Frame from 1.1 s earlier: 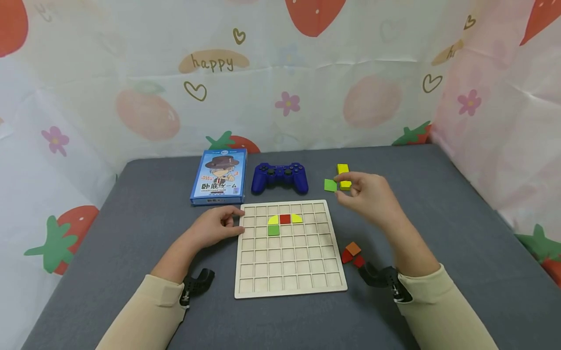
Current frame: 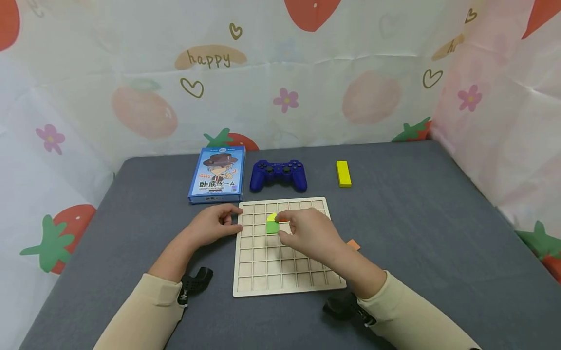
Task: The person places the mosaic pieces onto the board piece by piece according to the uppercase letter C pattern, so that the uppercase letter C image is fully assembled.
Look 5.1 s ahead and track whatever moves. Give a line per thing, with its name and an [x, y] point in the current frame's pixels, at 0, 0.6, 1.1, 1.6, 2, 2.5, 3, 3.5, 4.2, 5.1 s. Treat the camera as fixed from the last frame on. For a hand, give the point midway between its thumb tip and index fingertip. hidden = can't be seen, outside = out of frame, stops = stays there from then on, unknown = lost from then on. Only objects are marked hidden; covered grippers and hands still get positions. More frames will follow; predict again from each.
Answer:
green square tile: [273, 227] [272, 240] stops
red quarter-circle tile: [345, 256] [345, 256] [345, 256] [345, 256] [345, 256] [345, 250] [346, 251] [347, 247] [334, 211] [282, 230]
right hand: [276, 224] [274, 235] [276, 237] [295, 225] [324, 233] [338, 254] [343, 256] [345, 250] [332, 213] [286, 229]

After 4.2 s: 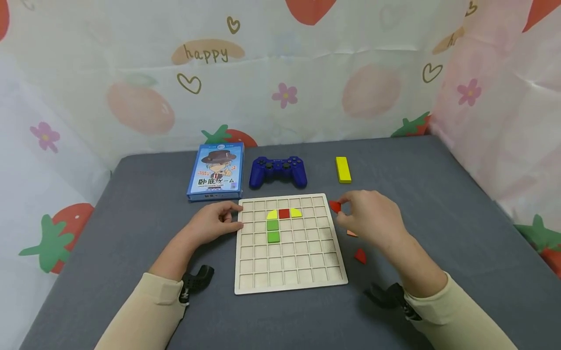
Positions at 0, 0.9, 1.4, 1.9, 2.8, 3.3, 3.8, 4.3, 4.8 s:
red quarter-circle tile: [335, 207] [283, 227] [273, 247] stops
orange square tile: [352, 233] [352, 233] [352, 233] [352, 233] [352, 233] [352, 233] [353, 229] [349, 215] [328, 209]
right hand: [333, 210] [286, 226] [276, 243] [276, 247] [296, 219] [333, 211] [347, 230] [343, 216] [322, 211]

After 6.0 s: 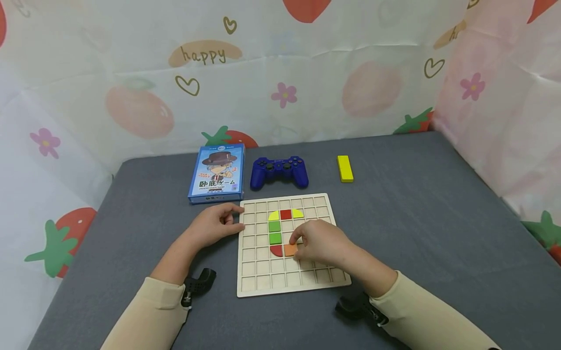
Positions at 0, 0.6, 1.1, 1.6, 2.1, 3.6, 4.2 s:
red quarter-circle tile: [363, 258] [363, 258] [363, 258] [364, 257] [363, 256] [306, 237] [303, 248]
right hand: [289, 247] [298, 232] [338, 237] [356, 254] [355, 255] [298, 237] [294, 247]

